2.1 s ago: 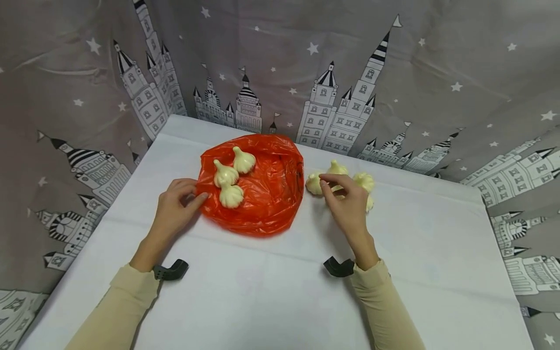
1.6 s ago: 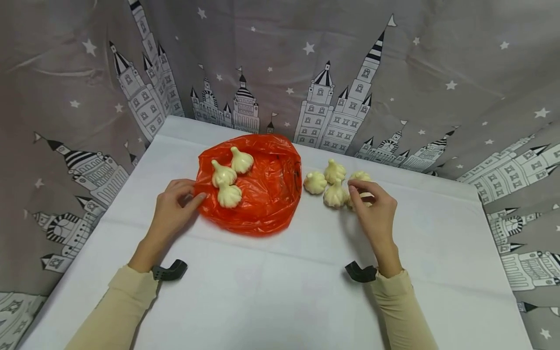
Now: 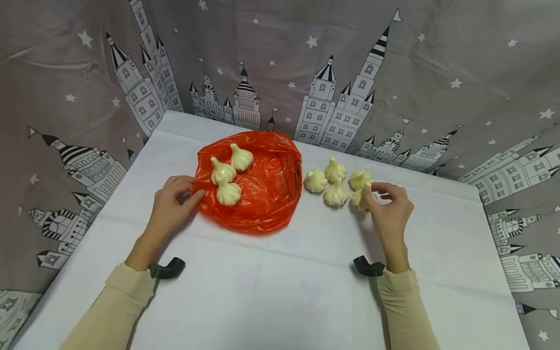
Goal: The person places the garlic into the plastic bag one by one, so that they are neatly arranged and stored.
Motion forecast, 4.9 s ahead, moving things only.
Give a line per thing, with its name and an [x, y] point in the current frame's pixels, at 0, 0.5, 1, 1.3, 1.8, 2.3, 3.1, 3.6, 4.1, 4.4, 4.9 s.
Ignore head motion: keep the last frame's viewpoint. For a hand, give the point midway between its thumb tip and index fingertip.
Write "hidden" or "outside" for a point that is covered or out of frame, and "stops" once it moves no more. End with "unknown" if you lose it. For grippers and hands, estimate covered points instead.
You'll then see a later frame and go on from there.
garlic bulb: [361, 199] [358, 193] [344, 188] [330, 183] [300, 177] [275, 177] [254, 178] [251, 180] stops
right hand: [358, 186] [356, 180] [338, 175] [326, 170] [294, 164] [264, 164] [241, 166] [236, 168] [239, 168] [243, 171] [249, 175]

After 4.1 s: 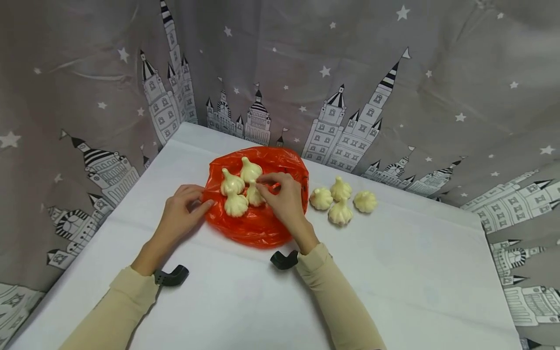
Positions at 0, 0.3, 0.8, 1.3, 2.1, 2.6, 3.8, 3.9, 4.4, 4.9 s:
garlic bulb: [340, 213] [340, 213] [340, 213] [340, 213] [340, 213] [340, 213] [339, 211] [339, 209] [330, 204] [303, 199]
right hand: [248, 182] [252, 185] [258, 189] [277, 194] [334, 200] [344, 199] [336, 199] [336, 198] [325, 192] [297, 188]

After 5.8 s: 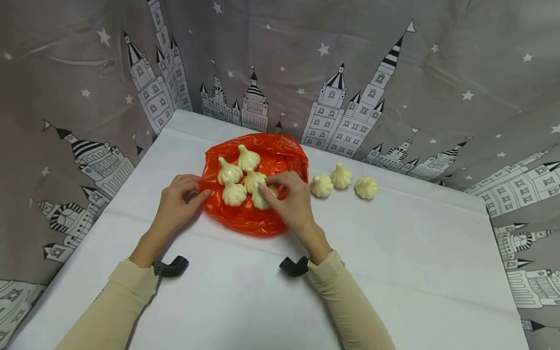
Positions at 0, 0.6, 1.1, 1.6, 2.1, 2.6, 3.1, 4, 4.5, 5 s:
garlic bulb: [367, 188] [367, 188] [367, 188] [367, 188] [367, 188] [367, 188] [367, 188] [363, 193] [360, 198] [357, 198]
right hand: [252, 185] [243, 193] [247, 191] [266, 190] [284, 188] [318, 186] [352, 179] [356, 182] stops

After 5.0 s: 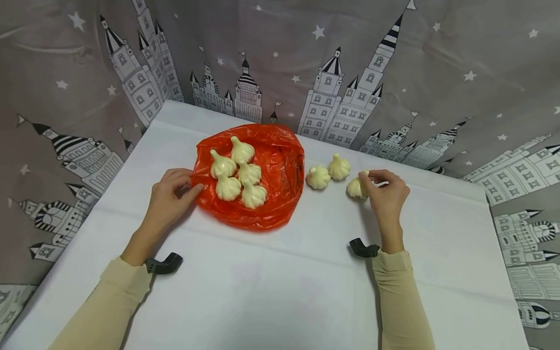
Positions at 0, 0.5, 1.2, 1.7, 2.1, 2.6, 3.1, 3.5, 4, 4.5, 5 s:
garlic bulb: [357, 187] [357, 187] [355, 175] [333, 160] [313, 155] [293, 152] [279, 150] [273, 148] [265, 151] stops
right hand: [355, 173] [354, 173] [351, 161] [327, 146] [305, 141] [283, 138] [269, 136] [263, 134] [254, 139] [255, 140] [276, 150]

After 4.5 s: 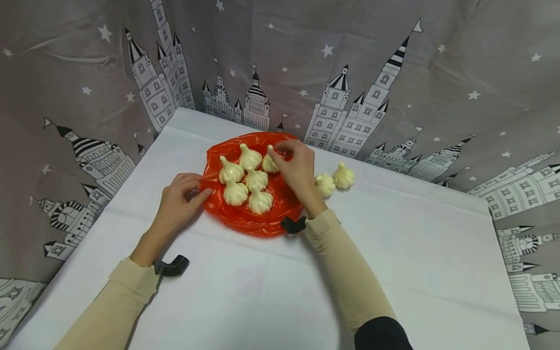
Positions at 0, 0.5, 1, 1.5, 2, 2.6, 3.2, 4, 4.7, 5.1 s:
garlic bulb: [325, 185] [325, 185] [325, 185] [325, 185] [325, 185] [324, 190] [327, 188] [309, 181] [282, 185] [280, 184]
right hand: [262, 150] [282, 160] [296, 159] [327, 165] [315, 177] [311, 180] [319, 174] [298, 169] [268, 175] [265, 173]

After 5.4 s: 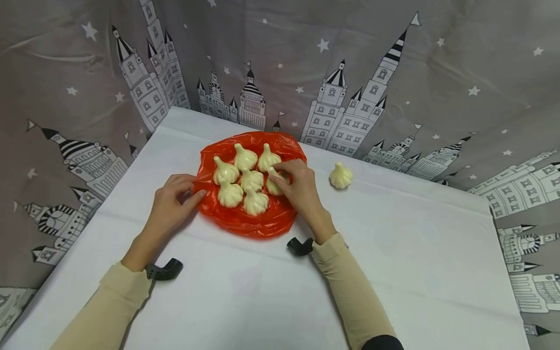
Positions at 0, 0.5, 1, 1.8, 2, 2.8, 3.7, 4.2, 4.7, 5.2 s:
garlic bulb: [340, 176] [340, 176] [340, 176] [340, 176] [340, 176] [340, 176] [343, 175] [343, 170] [329, 172] [300, 182]
right hand: [261, 172] [271, 180] [269, 181] [294, 163] [304, 161] [335, 168] [330, 175] [330, 172] [315, 175] [285, 186]

